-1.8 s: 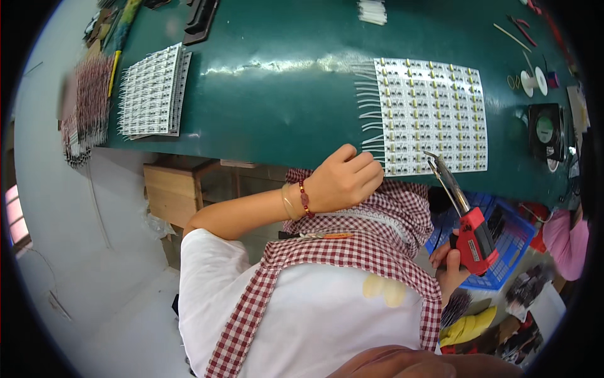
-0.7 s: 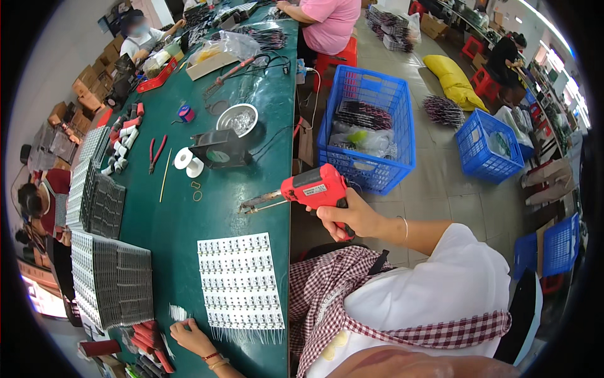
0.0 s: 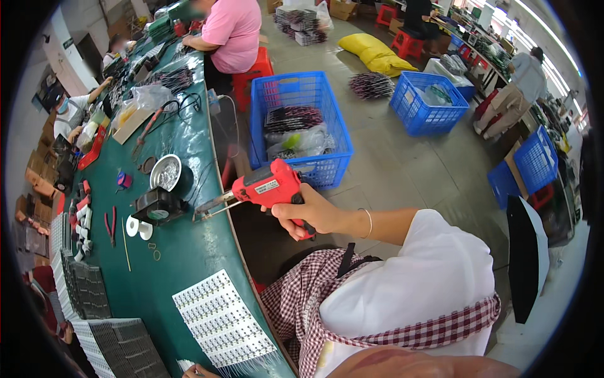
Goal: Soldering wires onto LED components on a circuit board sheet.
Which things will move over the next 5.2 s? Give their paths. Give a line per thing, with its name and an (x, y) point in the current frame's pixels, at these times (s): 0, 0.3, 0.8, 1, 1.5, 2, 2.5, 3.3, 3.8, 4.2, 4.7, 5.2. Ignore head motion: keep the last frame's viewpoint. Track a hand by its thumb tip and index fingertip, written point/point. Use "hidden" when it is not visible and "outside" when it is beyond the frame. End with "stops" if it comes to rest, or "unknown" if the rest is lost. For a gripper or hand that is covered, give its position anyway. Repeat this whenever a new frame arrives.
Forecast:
red and black soldering gun: (267, 186) (278, 174) (331, 140) (351, 148) (384, 185) (364, 184) (308, 185) (206, 220) (203, 225) (200, 253) (216, 318) (221, 314)
small bunch of short white wires: hidden hidden hidden hidden hidden hidden hidden (188, 356) (188, 355) (208, 354) (249, 337) (249, 332)
left hand: (193, 366)/(192, 368) (199, 377)/(210, 377) (177, 352)/(182, 345) (170, 342)/(174, 334) (165, 316)/(166, 309) (163, 306)/(161, 302) outside (198, 356)/(191, 359) (194, 358)/(192, 359) (211, 363)/(204, 357) (254, 336)/(259, 332) (256, 333)/(256, 328)
right hand: (272, 211)/(268, 216) (285, 199)/(272, 202) (332, 170)/(313, 169) (347, 182)/(329, 176) (380, 216)/(369, 219) (360, 212)/(353, 218) (310, 209)/(293, 201) (225, 232)/(213, 234) (221, 235)/(211, 237) (219, 263)/(207, 261) (246, 336)/(241, 332) (248, 330)/(243, 324)

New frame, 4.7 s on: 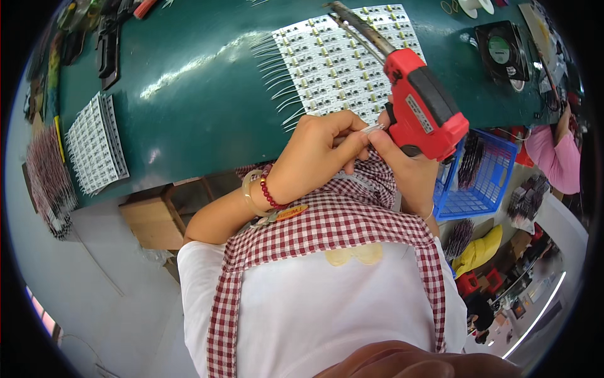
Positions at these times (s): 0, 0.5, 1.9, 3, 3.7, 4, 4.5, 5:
red and black soldering gun: (417, 99) (411, 101) (410, 77) (419, 93) (418, 102) (422, 108) (413, 111) (421, 115)
small bunch of short white wires: (368, 130) (369, 128) (308, 33) (307, 38) (311, 37) (311, 39) (314, 44) (316, 45)
left hand: (365, 136)/(364, 140) (361, 133)/(364, 130) (288, 43)/(303, 32) (292, 46)/(301, 35) (294, 53)/(302, 41) (293, 54)/(302, 41) (296, 58)/(306, 45) (296, 60)/(303, 49)
right hand: (375, 131)/(381, 124) (379, 133)/(387, 126) (389, 103)/(396, 98) (390, 123)/(397, 113) (387, 131)/(397, 121) (392, 137)/(400, 122) (386, 140)/(395, 129) (392, 143)/(400, 128)

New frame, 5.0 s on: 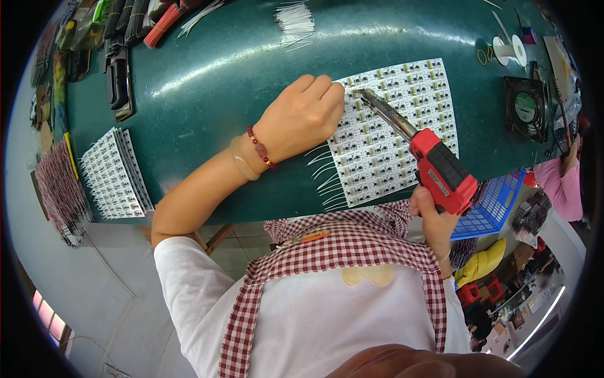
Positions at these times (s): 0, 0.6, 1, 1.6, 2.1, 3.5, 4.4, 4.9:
red and black soldering gun: (439, 167) (441, 166) (435, 165) (435, 167) (430, 166) (445, 178) (439, 181) (437, 185)
small bunch of short white wires: (346, 95) (348, 96) (347, 97) (347, 96) (347, 97) (349, 105) (350, 108) (354, 114)
left hand: (325, 109)/(333, 98) (325, 114)/(331, 103) (329, 114)/(340, 96) (329, 114)/(337, 100) (330, 112)/(339, 100) (330, 114)/(340, 102) (333, 123)/(344, 107) (335, 129)/(346, 113)
right hand: (410, 193)/(418, 177) (410, 191)/(418, 178) (406, 192)/(413, 181) (406, 194)/(414, 183) (402, 192)/(411, 184) (423, 195)/(417, 207) (409, 207)/(415, 191) (418, 203)/(414, 213)

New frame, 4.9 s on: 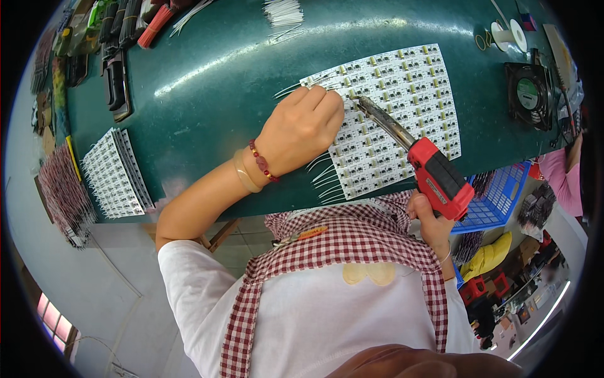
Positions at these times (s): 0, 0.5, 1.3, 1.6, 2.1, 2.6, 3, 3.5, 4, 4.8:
red and black soldering gun: (436, 174) (440, 175) (433, 178) (439, 179) (434, 179) (438, 182) (436, 184) (443, 184) (440, 186) (445, 183)
small bunch of short white wires: (345, 102) (346, 103) (348, 109) (349, 110) (349, 110) (349, 111) (350, 114) stops
left hand: (327, 118)/(337, 102) (328, 119)/(337, 104) (334, 123)/(343, 108) (332, 124)/(342, 109) (333, 127)/(344, 111) (331, 126)/(342, 110) (333, 129)/(345, 112) (333, 129)/(342, 114) (331, 129)/(341, 116) (332, 116)/(334, 114)
right hand: (417, 194)/(413, 203) (419, 195)/(414, 204) (406, 203)/(411, 188) (408, 206)/(413, 190) (405, 203)/(410, 188) (407, 206)/(412, 191) (406, 208)/(410, 195) (411, 209)/(416, 193) (410, 212)/(413, 199) (423, 202)/(425, 178)

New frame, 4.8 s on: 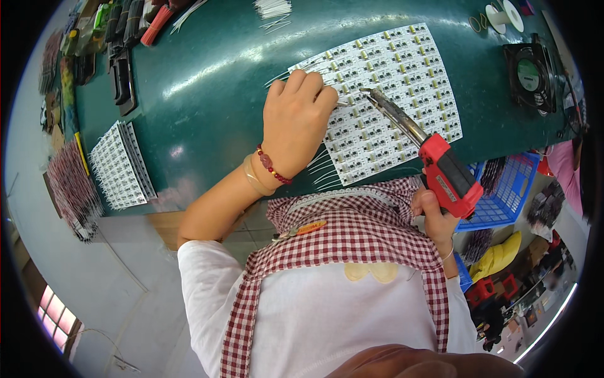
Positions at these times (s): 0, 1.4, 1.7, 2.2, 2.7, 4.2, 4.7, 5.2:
red and black soldering gun: (446, 171) (458, 171) (443, 170) (427, 172) (427, 173) (435, 176) stops
left hand: (327, 104)/(328, 101) (326, 102)/(326, 100) (321, 119)/(332, 109) (322, 120)/(332, 107) (321, 119)/(331, 107) (318, 118)/(331, 108) (322, 120)/(335, 110) (323, 120)/(332, 111)
right hand: (423, 192)/(426, 167) (433, 188)/(434, 162) (421, 190)/(417, 174) (400, 197)/(406, 185) (400, 195)/(407, 183) (404, 201)/(409, 190) stops

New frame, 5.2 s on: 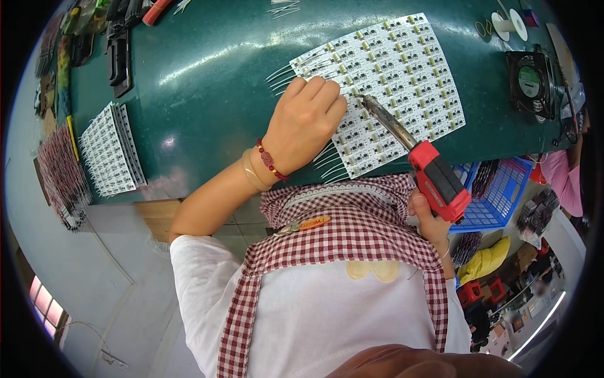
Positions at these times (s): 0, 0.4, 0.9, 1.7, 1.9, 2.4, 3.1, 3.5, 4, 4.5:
red and black soldering gun: (436, 178) (451, 178) (443, 179) (436, 180) (437, 182) (436, 184) (437, 187) (437, 190) (434, 190) (440, 194)
small bunch of short white wires: (348, 101) (317, 108) (351, 107) (349, 108) (348, 109) (354, 113) (354, 111) (355, 115) (356, 116) (359, 120)
left hand: (331, 112)/(342, 103) (296, 118)/(303, 109) (331, 117)/(344, 105) (332, 118)/(345, 107) (331, 119)/(343, 108) (337, 126)/(351, 113) (336, 122)/(349, 111) (336, 127)/(352, 115) (338, 126)/(353, 118) (341, 128)/(353, 121)
right hand: (406, 200)/(411, 188) (427, 195)/(428, 175) (419, 198)/(422, 176) (408, 203)/(414, 192) (408, 204)/(413, 195) (407, 205)/(412, 197) (416, 203)/(416, 208) (409, 210)/(412, 202) (407, 210)/(412, 202) (412, 213)/(415, 204)

